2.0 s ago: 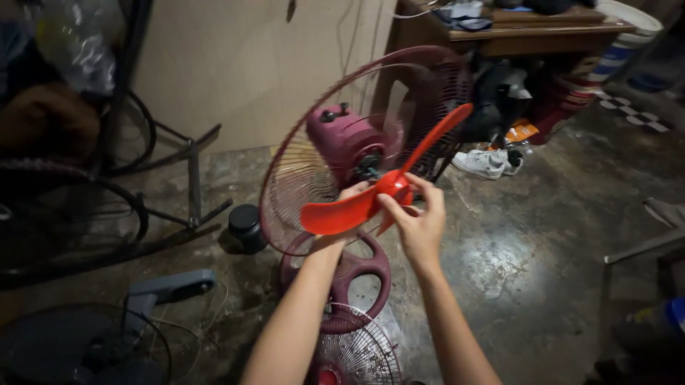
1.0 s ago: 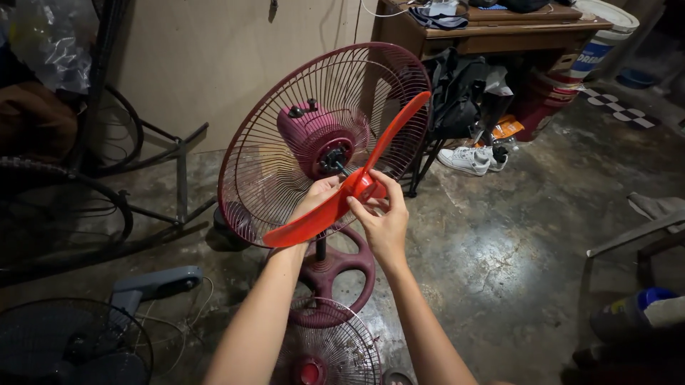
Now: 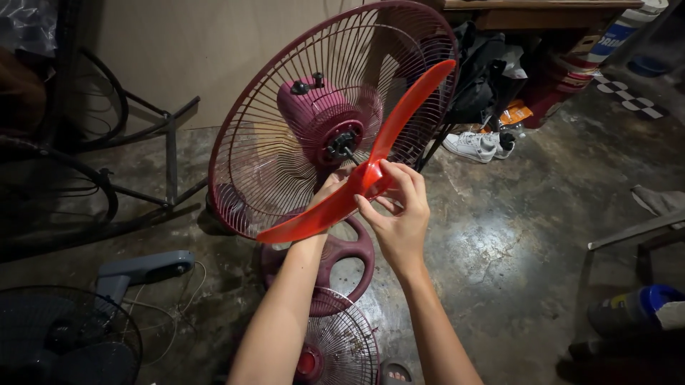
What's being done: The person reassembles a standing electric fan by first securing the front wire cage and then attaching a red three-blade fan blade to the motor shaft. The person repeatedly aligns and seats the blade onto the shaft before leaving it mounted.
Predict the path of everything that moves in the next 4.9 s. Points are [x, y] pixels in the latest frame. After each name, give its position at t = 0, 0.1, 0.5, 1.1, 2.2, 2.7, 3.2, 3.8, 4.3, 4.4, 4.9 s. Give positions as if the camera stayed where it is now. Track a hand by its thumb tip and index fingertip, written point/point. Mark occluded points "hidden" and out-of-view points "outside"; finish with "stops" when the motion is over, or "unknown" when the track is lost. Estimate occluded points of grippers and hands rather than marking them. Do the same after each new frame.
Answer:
red three-blade fan propeller: [370, 179] [369, 179] [371, 178] [367, 163] [433, 205] [487, 228] [491, 236] [466, 218] [442, 212] [429, 209] [381, 178]
left hand: [355, 172]/[368, 167] [355, 172]/[368, 169] [360, 174]/[373, 170] [324, 200]/[327, 208] [360, 171]/[370, 170] [361, 173]/[368, 179] [355, 178]/[359, 180] [358, 175]/[366, 175] [357, 174]/[366, 176] [358, 175]/[367, 176] [356, 180]/[355, 177]
right hand: [358, 196]/[381, 161] [359, 196]/[382, 162] [359, 195]/[383, 162] [351, 178]/[373, 143] [479, 220]/[451, 187] [527, 234]/[494, 198] [534, 236]/[493, 201] [508, 230]/[477, 202] [445, 235]/[454, 192] [421, 233]/[432, 195] [373, 203]/[398, 162]

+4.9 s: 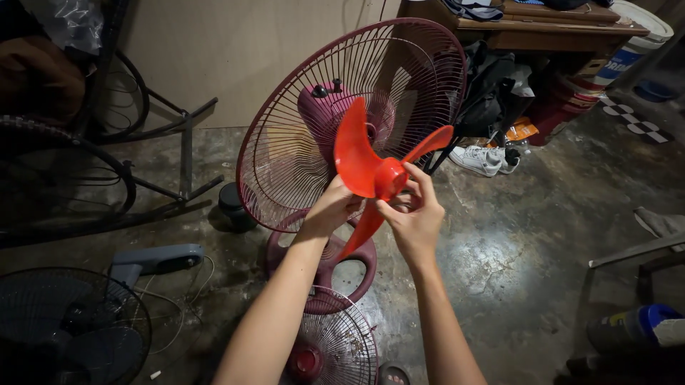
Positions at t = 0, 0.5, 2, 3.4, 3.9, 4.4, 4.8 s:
red three-blade fan propeller: [389, 178] [381, 177] [378, 166] [372, 156] [368, 158] stops
left hand: [365, 180]/[364, 178] [360, 181]/[361, 177] [285, 201]/[219, 163] [269, 197]/[272, 186] [268, 197]/[270, 183] [262, 185]/[252, 177] [261, 186]/[257, 185]
right hand: [380, 200]/[405, 164] [372, 198]/[397, 164] [370, 183]/[392, 155] [358, 170]/[385, 151] [353, 175]/[382, 152] [348, 182]/[380, 153] [352, 178]/[378, 147]

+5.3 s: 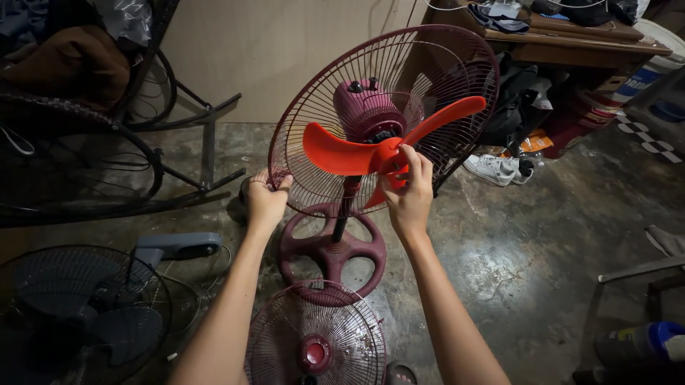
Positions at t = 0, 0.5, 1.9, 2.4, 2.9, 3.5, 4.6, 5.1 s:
small black blade cap: [309, 381] [309, 381] [309, 381] [309, 381] [309, 381] [309, 381] [308, 377] [317, 337]
left hand: [290, 177]/[287, 174] [292, 175]/[288, 167] [287, 180]/[258, 157] [311, 210]/[299, 194] [316, 211]/[311, 167] [316, 212]/[299, 156] [283, 196]/[266, 188] [275, 190]/[271, 192]
right hand: [382, 176]/[403, 146] [359, 235]/[362, 229] [380, 230]/[383, 230] [382, 204]/[415, 173] [384, 206]/[414, 172] [386, 212]/[410, 174] [318, 383]/[308, 364] [314, 349]/[310, 338]

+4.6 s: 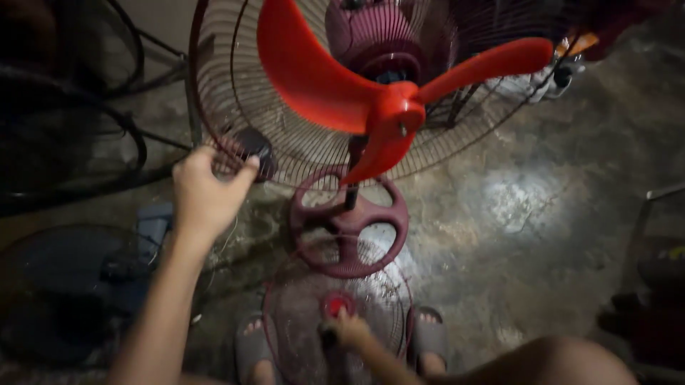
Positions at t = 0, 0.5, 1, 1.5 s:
small black blade cap: [329, 338] [330, 306] [331, 254] [351, 259]
left hand: [255, 169]/[233, 160] [246, 160]/[244, 163] [303, 230]/[291, 231] [345, 255]/[343, 234]
right hand: [340, 342]/[328, 324] [332, 311]/[327, 300] [336, 257]/[332, 244] [352, 230]/[347, 229]

